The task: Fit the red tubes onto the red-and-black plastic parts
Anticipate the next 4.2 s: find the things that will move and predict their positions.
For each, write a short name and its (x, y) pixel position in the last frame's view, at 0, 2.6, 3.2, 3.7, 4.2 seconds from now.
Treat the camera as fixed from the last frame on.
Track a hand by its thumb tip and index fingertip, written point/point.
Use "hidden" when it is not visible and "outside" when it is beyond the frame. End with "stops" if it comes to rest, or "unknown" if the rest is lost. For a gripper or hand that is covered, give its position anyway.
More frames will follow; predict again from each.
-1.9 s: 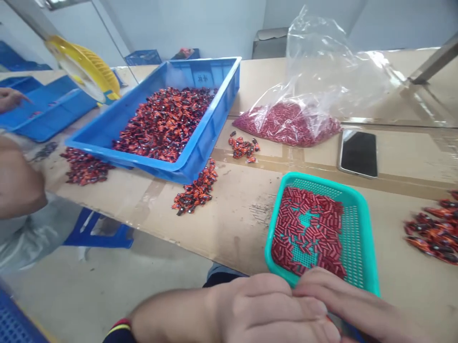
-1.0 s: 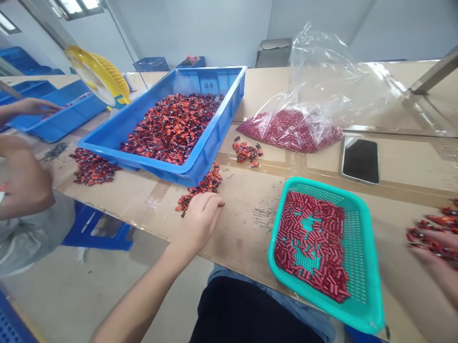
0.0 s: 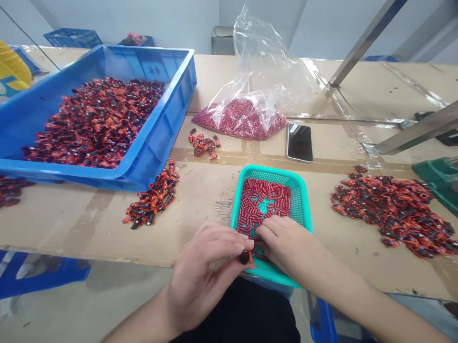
red-and-black plastic part: hidden hidden (181, 214) (214, 233) (228, 237)
left hand: (247, 262)/(249, 252) (162, 203)/(169, 206) (179, 217)/(175, 220) (215, 233)/(212, 232) (230, 241)/(230, 228)
right hand: (264, 241)/(266, 246) (310, 233)/(296, 218) (266, 236)/(270, 244) (270, 249)/(260, 251) (263, 257)/(259, 260)

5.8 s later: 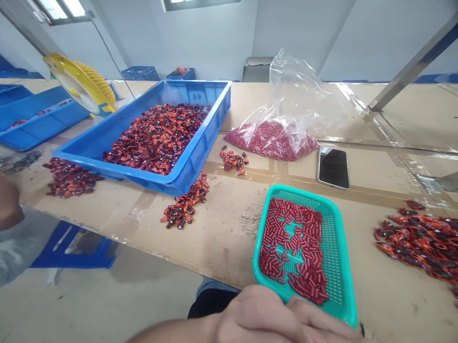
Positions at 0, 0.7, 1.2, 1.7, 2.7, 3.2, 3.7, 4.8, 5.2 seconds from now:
red-and-black plastic part: hidden hidden (238, 255) (265, 269) (296, 283) (315, 292) hidden hidden hidden
red-and-black plastic part: hidden hidden hidden hidden hidden hidden hidden (264, 260) (279, 277)
small red tube: hidden hidden hidden hidden hidden hidden hidden (290, 268) (290, 286)
left hand: (302, 342)/outside (189, 222)/(195, 220) (237, 237)/(245, 248) (263, 272)/(260, 265) (282, 314)/(302, 312) (302, 311)/(301, 312) (198, 207)/(202, 205) (259, 264)/(248, 268) (273, 277)/(256, 293)

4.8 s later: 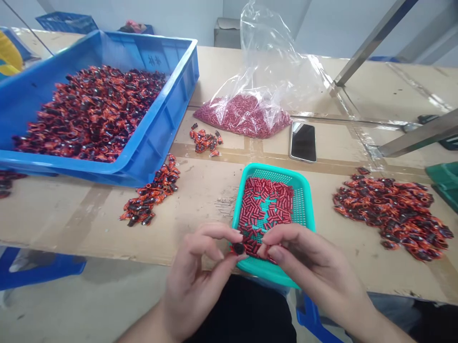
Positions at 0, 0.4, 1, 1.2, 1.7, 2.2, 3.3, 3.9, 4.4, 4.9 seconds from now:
red-and-black plastic part: (238, 249) (252, 266) (258, 279) (258, 273) (257, 263) (260, 276) (266, 286) (270, 295) (281, 299) (286, 308)
small red tube: (265, 252) (264, 276) (284, 272) (287, 265) (302, 251) (301, 245) (293, 282) (291, 290) (289, 299) (294, 307)
left hand: (234, 252)/(219, 263) (247, 265)/(227, 292) (255, 272)/(223, 310) (252, 270)/(230, 307) (250, 273)/(252, 284) (263, 272)/(248, 291) (270, 285)/(232, 314) (261, 275)/(248, 325) (278, 283)/(275, 300) (286, 302)/outside
right hand: (271, 247)/(263, 246) (270, 280)/(271, 283) (284, 268)/(289, 281) (292, 265)/(295, 272) (306, 255)/(308, 254) (305, 249)/(308, 247) (292, 281)/(300, 288) (275, 299)/(283, 306) (301, 304)/(259, 279) (301, 316)/(268, 308)

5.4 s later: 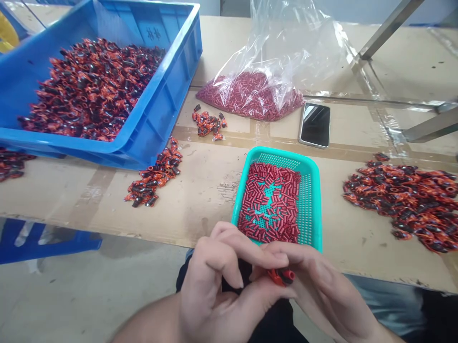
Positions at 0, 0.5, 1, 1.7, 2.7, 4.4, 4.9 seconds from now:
red-and-black plastic part: hidden hidden (158, 203) (214, 218) (264, 281) hidden hidden
left hand: (292, 279)/(239, 290) (167, 203)/(161, 202) (163, 205)/(159, 202) (227, 224)/(222, 206) (273, 296)/(266, 275) (187, 177)/(194, 176) (238, 228)/(234, 220)

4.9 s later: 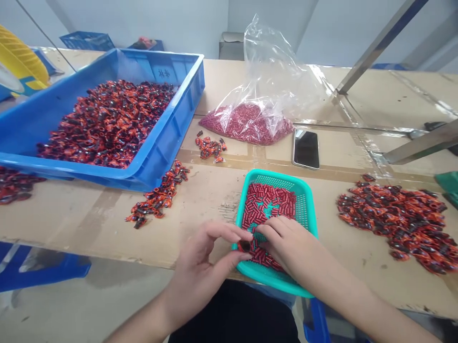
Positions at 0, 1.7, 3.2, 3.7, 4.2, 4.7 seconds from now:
teal basket of red tubes: (277, 229) (277, 229) hidden (281, 229) (281, 225) (286, 232)
red-and-black plastic part: (245, 245) (289, 314) hidden hidden hidden hidden
right hand: (269, 237)/(261, 238) (300, 325)/(269, 320) unknown

